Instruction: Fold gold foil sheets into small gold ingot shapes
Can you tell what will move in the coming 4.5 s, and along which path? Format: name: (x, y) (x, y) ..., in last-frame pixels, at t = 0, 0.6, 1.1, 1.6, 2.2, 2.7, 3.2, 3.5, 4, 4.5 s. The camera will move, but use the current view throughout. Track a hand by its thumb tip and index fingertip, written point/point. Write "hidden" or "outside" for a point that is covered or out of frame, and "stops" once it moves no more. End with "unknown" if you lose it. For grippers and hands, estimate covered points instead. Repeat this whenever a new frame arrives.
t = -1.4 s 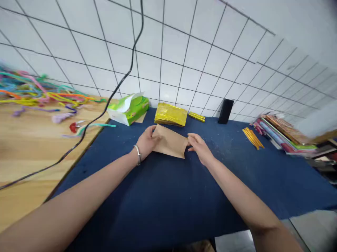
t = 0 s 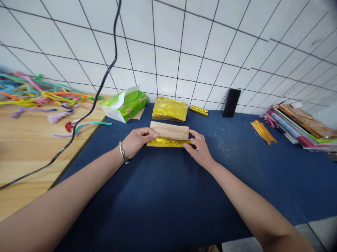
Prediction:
gold foil sheet with tan paper backing: (169, 136) (175, 134) (174, 137) (174, 140) (174, 141) (175, 144) (175, 146) (173, 143) (171, 145) (167, 152)
left hand: (157, 136)/(155, 138) (158, 140)/(161, 136) (161, 138)/(155, 134) (162, 135)/(165, 132) (161, 136)/(162, 133) (159, 135)/(159, 138) (158, 134)/(158, 138) (155, 131)/(155, 136) (155, 132)/(155, 137) (158, 141)/(154, 140)
right hand: (186, 145)/(185, 144) (191, 140)/(192, 145) (191, 142)/(194, 145) (190, 143)/(190, 142) (192, 140)/(190, 137) (193, 141)/(191, 146) (192, 143)/(193, 151) (195, 141)/(194, 147) (191, 142)/(193, 149) (184, 152)/(186, 154)

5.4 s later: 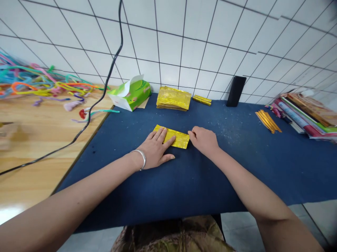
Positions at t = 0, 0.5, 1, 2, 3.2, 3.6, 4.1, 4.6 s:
left hand: (174, 155)/(175, 137) (167, 154)/(170, 136) (164, 141)/(167, 132) (162, 136)/(166, 128) (160, 137)/(161, 131) (160, 137)/(160, 135) (149, 149)/(159, 150) (149, 144)/(150, 144)
right hand: (190, 132)/(192, 134) (169, 170)/(171, 144) (174, 161)/(175, 152) (181, 144)/(178, 140) (187, 143)/(185, 132) (188, 141)/(187, 127) (189, 147)/(183, 147) (182, 143)/(182, 148)

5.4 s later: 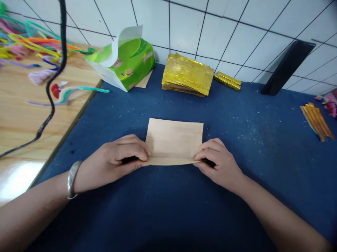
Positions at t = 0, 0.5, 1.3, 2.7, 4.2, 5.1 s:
left hand: (144, 162)/(147, 163) (150, 154)/(142, 158) (151, 151)/(138, 157) (154, 167)/(172, 161) (144, 176)/(156, 166) (164, 179)/(172, 161)
right hand: (197, 161)/(197, 163) (196, 152)/(202, 161) (196, 150)/(206, 158) (197, 153)/(192, 147) (215, 169)/(199, 162) (204, 159)/(201, 154)

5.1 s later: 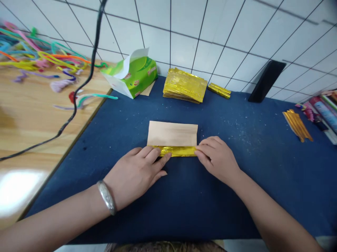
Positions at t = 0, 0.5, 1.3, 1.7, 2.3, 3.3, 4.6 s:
gold foil sheet with tan paper backing: (173, 139) (181, 130) (180, 129) (180, 123) stops
left hand: (164, 171)/(171, 157) (170, 128)/(176, 121) (177, 121)/(183, 123) (166, 135)/(170, 130) (170, 130)/(162, 132) (168, 127)/(172, 125) (162, 138)/(171, 132)
right hand: (198, 153)/(196, 150) (194, 133)/(191, 121) (199, 133)/(193, 132) (195, 130)/(191, 129) (196, 125)/(193, 122) stops

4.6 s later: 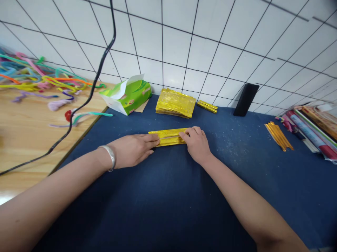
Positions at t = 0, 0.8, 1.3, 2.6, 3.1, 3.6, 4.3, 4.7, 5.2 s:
left hand: (151, 152)/(161, 146) (150, 148)/(157, 142) (152, 155)/(159, 142) (141, 151)/(153, 145) (147, 151)/(158, 139) (156, 149)/(163, 137) (151, 141)/(159, 134) (151, 140)/(156, 131) (151, 140)/(159, 135)
right hand: (186, 138)/(180, 134) (175, 151)/(170, 140) (169, 157)/(166, 143) (186, 149)/(180, 141) (186, 149)/(180, 141) (186, 147)/(180, 142) (183, 141)/(180, 133) stops

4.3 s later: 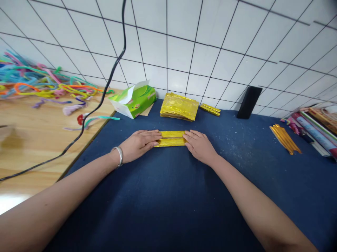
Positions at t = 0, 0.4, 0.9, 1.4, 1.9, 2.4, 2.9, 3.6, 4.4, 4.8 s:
left hand: (156, 144)/(163, 137) (156, 143)/(160, 133) (156, 143)/(163, 137) (158, 141)/(163, 137) (159, 145)/(163, 137) (159, 143)/(162, 138) (158, 141)/(156, 141) (157, 141)/(155, 141) (157, 141)/(162, 138) (155, 136)/(161, 133)
right hand: (187, 144)/(183, 136) (188, 143)/(183, 136) (188, 143)/(183, 136) (187, 143)/(183, 136) (186, 142)/(183, 137) (187, 142)/(183, 137) (187, 142)/(184, 138) (188, 141)/(184, 136) (188, 141)/(182, 137) (181, 147)/(178, 139)

